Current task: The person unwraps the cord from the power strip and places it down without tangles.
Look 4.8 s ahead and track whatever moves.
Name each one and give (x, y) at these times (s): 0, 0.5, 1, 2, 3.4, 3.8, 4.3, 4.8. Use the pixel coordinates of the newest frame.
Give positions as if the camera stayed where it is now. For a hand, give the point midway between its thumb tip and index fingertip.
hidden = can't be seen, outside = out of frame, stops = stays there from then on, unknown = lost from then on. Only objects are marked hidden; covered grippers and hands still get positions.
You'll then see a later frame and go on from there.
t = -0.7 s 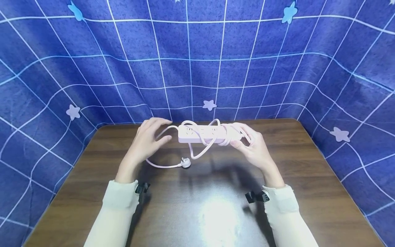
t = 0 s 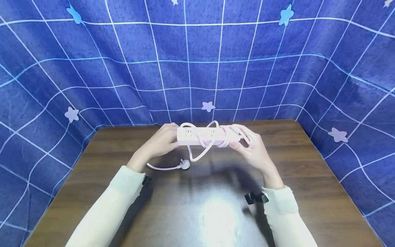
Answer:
left hand: (183, 140) (177, 134) (178, 126) (175, 113) (173, 112) (169, 122) (169, 132) (169, 141)

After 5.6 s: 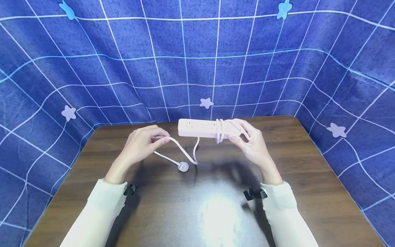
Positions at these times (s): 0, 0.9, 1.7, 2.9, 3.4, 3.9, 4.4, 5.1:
left hand: (165, 139) (155, 132) (150, 148) (179, 135) (189, 136) (185, 134) (179, 125) (173, 113)

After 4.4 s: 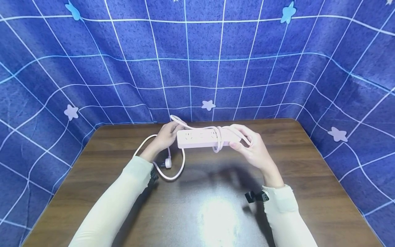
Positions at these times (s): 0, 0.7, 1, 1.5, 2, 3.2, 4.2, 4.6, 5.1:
left hand: (181, 127) (175, 114) (172, 110) (168, 106) (164, 110) (160, 137) (161, 147) (162, 149) (164, 151)

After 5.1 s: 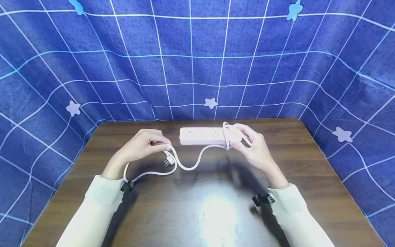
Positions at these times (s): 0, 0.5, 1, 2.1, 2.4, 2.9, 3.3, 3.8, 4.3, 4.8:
pale pink power strip with cord: (210, 136) (209, 137) (208, 137) (208, 139) (207, 139) (206, 142) stops
left hand: (166, 148) (166, 148) (166, 147) (165, 138) (162, 132) (158, 124) (153, 116) (149, 113) (150, 128) (157, 140)
right hand: (226, 135) (226, 136) (225, 136) (224, 137) (223, 138) (222, 139) stops

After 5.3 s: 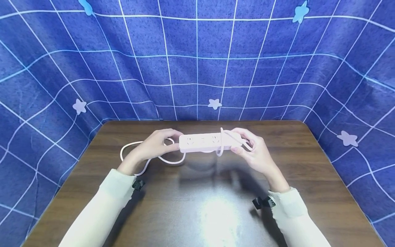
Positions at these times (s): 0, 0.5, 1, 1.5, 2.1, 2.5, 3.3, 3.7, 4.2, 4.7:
left hand: (178, 142) (188, 148) (192, 150) (187, 147) (185, 137) (181, 129) (178, 122) stops

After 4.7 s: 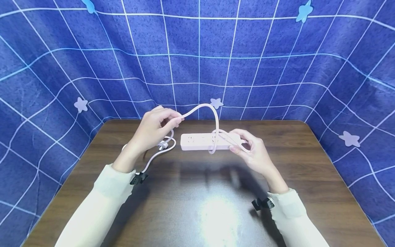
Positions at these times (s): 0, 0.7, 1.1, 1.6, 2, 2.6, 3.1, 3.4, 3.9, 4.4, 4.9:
pale pink power strip with cord: (211, 141) (212, 138) (214, 134) (215, 132) (216, 132) (215, 132) (214, 132) (214, 133) (211, 136) stops
left hand: (177, 120) (176, 130) (174, 135) (174, 149) (174, 158) (171, 163) (172, 159) (172, 154) (168, 141) (167, 139) (177, 138)
right hand: (226, 140) (227, 138) (229, 135) (231, 133) (231, 132) (231, 133) (230, 133) (231, 133) (227, 136) stops

